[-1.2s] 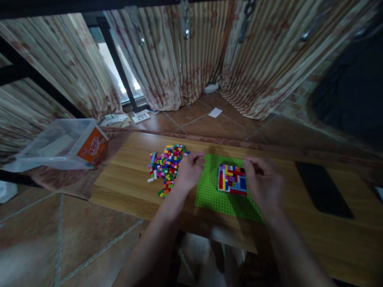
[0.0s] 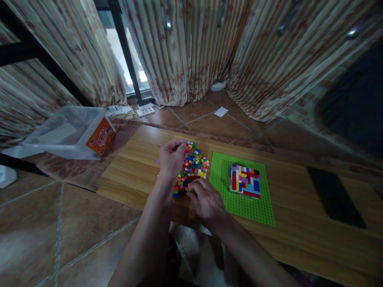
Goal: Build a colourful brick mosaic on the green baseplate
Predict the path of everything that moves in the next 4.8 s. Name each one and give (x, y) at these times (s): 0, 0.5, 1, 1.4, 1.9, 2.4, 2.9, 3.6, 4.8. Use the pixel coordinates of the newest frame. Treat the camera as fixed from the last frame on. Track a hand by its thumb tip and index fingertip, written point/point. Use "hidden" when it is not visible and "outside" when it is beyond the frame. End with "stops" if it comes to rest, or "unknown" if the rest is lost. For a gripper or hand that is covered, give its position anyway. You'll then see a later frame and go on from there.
small red brick: (187, 188) (249, 164) (253, 178) (249, 174) (251, 172) (251, 171) (252, 171) hidden hidden
left hand: (188, 145)/(188, 143) (201, 149)/(201, 148) (208, 152)/(207, 150) (208, 152)/(207, 151) (206, 152)/(206, 151) (205, 152)/(205, 151) (204, 152)/(205, 152) (202, 152)/(202, 151) (174, 144)/(175, 142)
right hand: (190, 192)/(187, 193) (251, 165)/(245, 163) (255, 178)/(253, 180) (251, 172)/(247, 176) (252, 173)/(250, 173) (251, 174)/(249, 171) (252, 174)/(250, 170) (257, 169)/(254, 169) (176, 196)/(174, 191)

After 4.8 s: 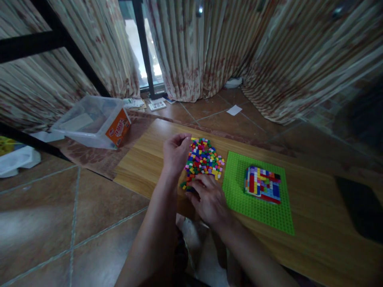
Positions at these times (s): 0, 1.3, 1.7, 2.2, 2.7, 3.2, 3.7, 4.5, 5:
small green brick: hidden (194, 181) (196, 176) (232, 179) (270, 181) (267, 181) stops
left hand: (192, 139)/(193, 137) (191, 139)/(191, 138) (193, 139)/(192, 137) (199, 141)/(196, 138) (205, 142)/(203, 139) (205, 142)/(203, 140) (204, 142)/(203, 139) (205, 142)/(203, 141) (199, 141)/(198, 139)
right hand: (190, 192)/(187, 187) (197, 185)/(194, 179) (199, 178)/(194, 178) (280, 173)/(274, 173) (278, 178)/(273, 182) (273, 177)/(271, 181) (278, 179)/(272, 179) (275, 178)/(272, 176) (273, 175)/(270, 175)

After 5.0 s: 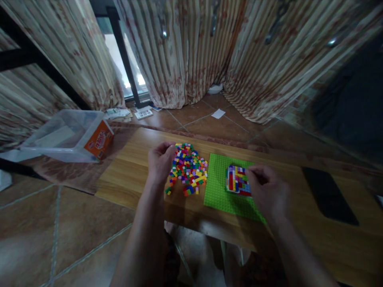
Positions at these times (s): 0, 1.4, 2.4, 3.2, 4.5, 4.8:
small orange brick: hidden hidden (200, 163) (221, 166) (243, 176) (242, 176)
left hand: (178, 147)/(177, 146) (164, 146)/(165, 145) (197, 165)/(200, 164) (222, 172)/(222, 168) (222, 173)/(226, 171) (223, 173)/(226, 171)
right hand: (247, 172)/(246, 172) (177, 179)/(173, 181) (203, 167)/(197, 166) (225, 168)/(220, 168) (244, 175)/(240, 177) (244, 176)/(242, 176)

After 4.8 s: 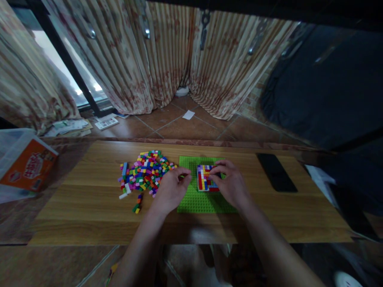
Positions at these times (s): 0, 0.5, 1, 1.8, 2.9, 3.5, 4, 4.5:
dark purple brick: hidden hidden hidden hidden (186, 169) (192, 168) (188, 174) (174, 175)
left hand: (190, 177)/(194, 174) (192, 178)/(195, 176) (160, 161)/(162, 161) (147, 162)/(150, 161) (194, 172)/(194, 173) (199, 171)/(199, 174) (196, 176)/(197, 179) (179, 177)/(183, 180)
right hand: (211, 174)/(209, 175) (210, 174)/(210, 173) (204, 175)/(202, 177) (161, 206)/(156, 201) (197, 169)/(190, 173) (201, 169)/(196, 171) (194, 169)/(192, 172) (180, 170)/(181, 172)

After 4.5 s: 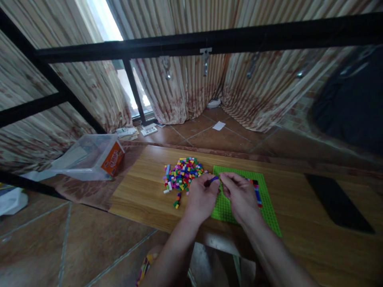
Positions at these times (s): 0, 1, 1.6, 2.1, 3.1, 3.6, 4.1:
left hand: (218, 182)/(221, 186) (195, 183)/(199, 185) (181, 188)/(188, 189) (169, 181)/(176, 179) (159, 183)/(166, 173) (160, 181)/(167, 174) (161, 179)/(166, 172)
right hand: (220, 175)/(220, 178) (209, 176)/(210, 184) (202, 182)/(199, 180) (204, 177)/(198, 173) (182, 171)/(179, 171) (172, 167)/(170, 165) (165, 175)/(168, 170)

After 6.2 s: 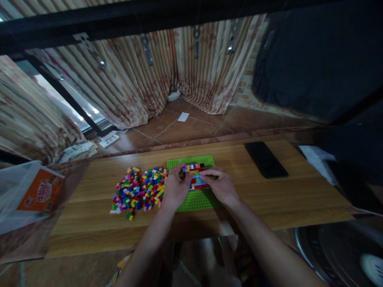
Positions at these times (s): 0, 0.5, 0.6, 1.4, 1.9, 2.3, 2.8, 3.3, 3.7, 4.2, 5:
blue-violet brick: hidden hidden hidden hidden hidden hidden hidden (143, 206) (163, 177) (208, 166) (202, 171)
left hand: (190, 173)/(187, 165) (191, 173)/(185, 163) (191, 173)/(185, 163) (142, 162)/(141, 159) (116, 172)/(116, 170) (109, 176)/(108, 174) (125, 181)/(128, 181) (123, 179)/(125, 179) (129, 178)/(130, 176) (141, 175)/(143, 174) (148, 173)/(151, 171)
right hand: (201, 176)/(200, 173) (200, 176)/(200, 174) (200, 175)/(200, 174) (193, 173)/(192, 174) (161, 212)/(159, 212) (159, 207)/(157, 208) (152, 205)/(149, 202) (138, 210)/(136, 204) (165, 178)/(162, 175) (206, 169)/(208, 164) (204, 170)/(204, 172)

